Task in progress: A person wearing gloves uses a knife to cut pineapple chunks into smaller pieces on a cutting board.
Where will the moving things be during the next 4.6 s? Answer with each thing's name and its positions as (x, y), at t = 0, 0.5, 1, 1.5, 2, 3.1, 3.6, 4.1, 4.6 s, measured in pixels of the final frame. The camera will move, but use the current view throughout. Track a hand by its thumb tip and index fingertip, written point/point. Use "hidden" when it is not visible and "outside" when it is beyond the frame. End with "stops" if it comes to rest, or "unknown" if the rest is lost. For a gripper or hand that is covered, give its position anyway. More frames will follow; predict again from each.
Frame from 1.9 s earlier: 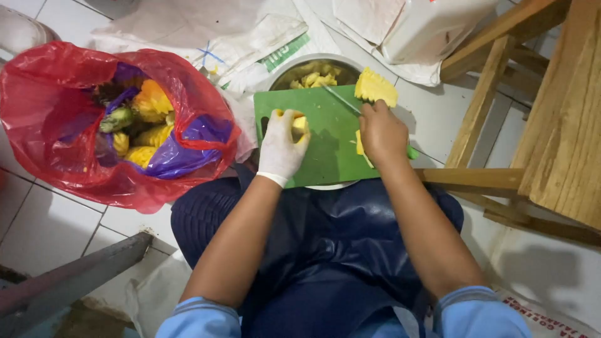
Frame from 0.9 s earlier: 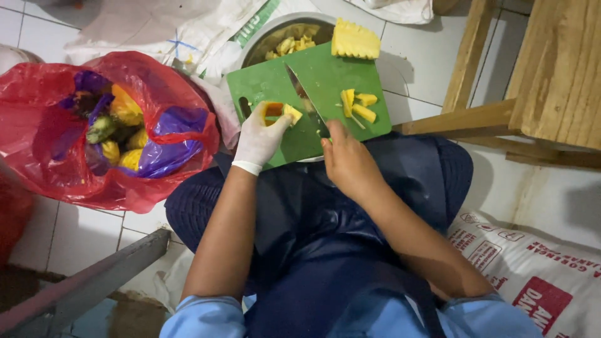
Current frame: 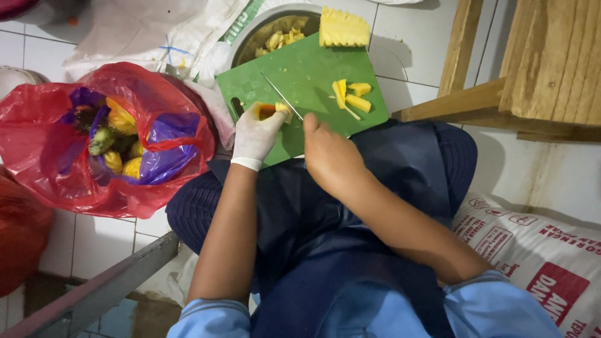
green-handled knife: (296, 113) (301, 115) (301, 117) (334, 113) (324, 117) (297, 113) (302, 119) (306, 125) (335, 128)
small pineapple wedge: (283, 111) (283, 112) (283, 111) (274, 113) (274, 100) (283, 106) (284, 105) (283, 106) (275, 88)
left hand: (286, 113)/(276, 113) (286, 114)/(278, 114) (286, 115)/(278, 112) (276, 121)/(263, 111) (268, 115)/(267, 100) (288, 111)/(275, 109) (289, 111)/(275, 109) (292, 109)/(283, 103) (260, 99)/(254, 96)
right hand: (313, 138)/(316, 126) (315, 139)/(318, 125) (318, 137)/(316, 126) (339, 132)/(345, 128) (331, 138)/(337, 128) (313, 136)/(313, 123) (321, 141)/(320, 129) (325, 148)/(320, 136) (348, 149)/(352, 145)

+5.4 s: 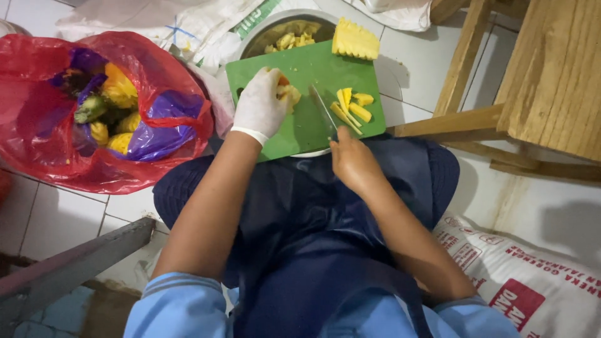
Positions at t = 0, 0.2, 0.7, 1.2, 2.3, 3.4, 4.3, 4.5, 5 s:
green-handled knife: (331, 122) (319, 114) (309, 113) (311, 116) (348, 127) (345, 130) (321, 112) (319, 114) (313, 114)
left hand: (288, 93)/(284, 90) (291, 93)/(285, 89) (289, 93)/(283, 92) (292, 96)/(285, 90) (284, 91)/(290, 79) (283, 87)/(279, 78) (281, 112)/(276, 95) (283, 109)/(277, 96) (279, 107)/(279, 86)
right hand: (334, 145)/(340, 139) (327, 139)/(331, 130) (322, 139)/(323, 128) (326, 142)/(324, 129) (352, 147)/(358, 147) (348, 151)/(355, 141) (326, 129)/(333, 127) (324, 131)/(331, 130) (318, 135)/(325, 133)

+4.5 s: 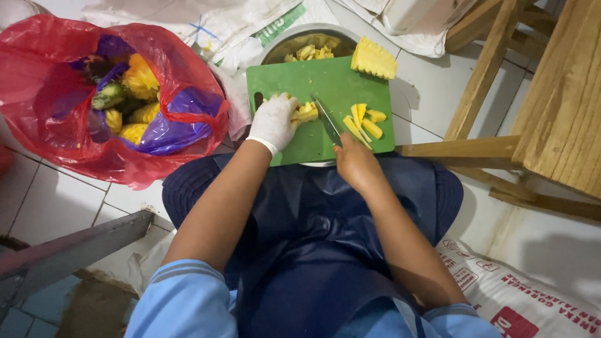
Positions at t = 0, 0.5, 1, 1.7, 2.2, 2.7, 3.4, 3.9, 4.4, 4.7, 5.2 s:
green-handled knife: (333, 131) (327, 131) (331, 133) (323, 131) (324, 133) (329, 131) (323, 132) (321, 124) stops
right hand: (337, 148)/(343, 148) (330, 151)/(336, 150) (333, 153)/(341, 151) (324, 155)/(329, 148) (327, 154)/(334, 150) (334, 152)/(338, 137) (330, 154)/(335, 148) (327, 147)/(333, 144) stops

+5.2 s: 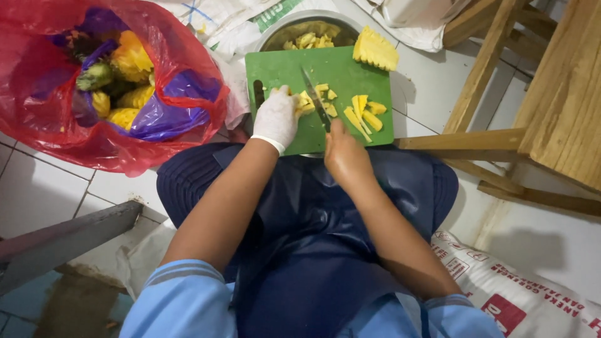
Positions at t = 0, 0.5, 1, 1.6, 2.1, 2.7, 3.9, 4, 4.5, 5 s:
green-handled knife: (322, 113) (321, 112) (316, 111) (315, 115) (311, 115) (309, 115) (302, 117) (301, 116) (296, 119) (296, 120)
small pineapple wedge: (305, 102) (298, 107) (298, 106) (299, 108) (296, 108) (291, 111) (286, 112) (287, 111) (282, 106) (282, 107)
left hand: (300, 114)/(294, 106) (289, 124)/(282, 107) (290, 118)/(284, 108) (292, 120)/(287, 110) (295, 119)/(285, 108) (293, 122)/(280, 112) (286, 116)/(280, 111) stops
right hand: (329, 137)/(334, 135) (327, 136)/(334, 131) (322, 136)/(327, 128) (323, 138)/(328, 132) (318, 139)/(325, 129) (316, 141)/(323, 131) (310, 142)/(315, 133) (310, 140)/(316, 129) (309, 145)/(312, 133) (311, 144)/(311, 133)

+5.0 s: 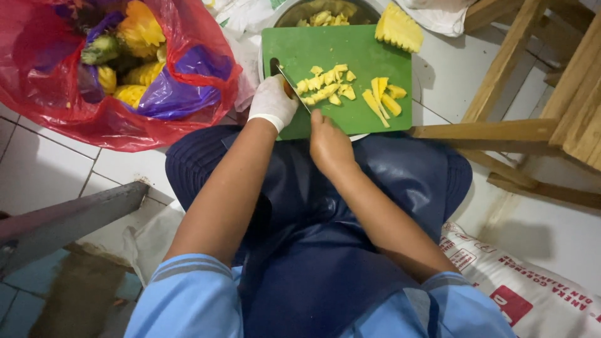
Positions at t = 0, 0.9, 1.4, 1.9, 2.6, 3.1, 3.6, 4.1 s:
green-handled knife: (304, 104) (323, 95) (345, 109) (352, 55) (399, 95) (396, 72) (369, 91) (371, 82)
green cutting board: (337, 82) (337, 82) (336, 85) (331, 88) (333, 91) stops
left hand: (294, 96)/(289, 97) (298, 95)/(296, 92) (265, 97)/(257, 78) (259, 100)/(253, 58) stops
right hand: (319, 130)/(319, 119) (332, 119)/(337, 109) (355, 118)/(358, 114) (362, 60)/(365, 61) (406, 95)/(404, 96) (402, 85)/(409, 83) (369, 116)/(378, 108) (375, 97)/(382, 91)

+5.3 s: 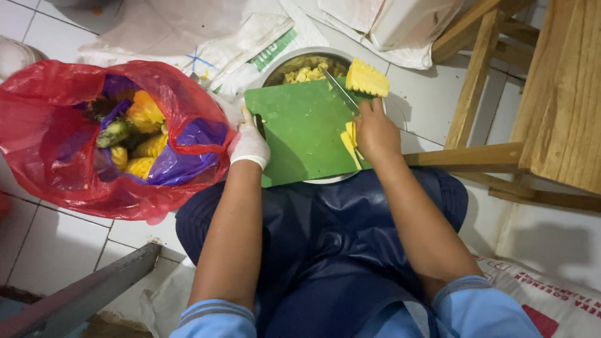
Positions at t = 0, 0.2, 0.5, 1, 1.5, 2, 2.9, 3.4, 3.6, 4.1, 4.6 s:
green-handled knife: (351, 102) (350, 104) (369, 115) (380, 183) (383, 179) (378, 177) (332, 149) (329, 147) (327, 148) (324, 154) (320, 163)
large ridged pineapple chunk: (367, 79) (367, 79) (367, 79) (367, 79) (374, 93) (342, 104) (311, 133) (315, 131) (316, 133) (320, 137) (322, 136)
left hand: (253, 141)/(242, 109) (254, 139)/(242, 110) (256, 138)/(247, 102) (326, 96)/(330, 82) (353, 87)/(372, 63) (330, 118)/(324, 98) (314, 136)/(297, 133) (317, 139)/(297, 137) (314, 141)/(297, 138) (316, 144)/(298, 139) (320, 143)/(307, 130)
right hand: (358, 120)/(364, 115) (358, 122)/(363, 117) (373, 131)/(378, 119) (386, 199)/(383, 190) (386, 196)/(385, 184) (382, 195)/(380, 182) (339, 173)/(342, 151) (337, 172)/(344, 159) (336, 173)/(344, 162) (334, 177)/(340, 169) (329, 184)/(335, 173)

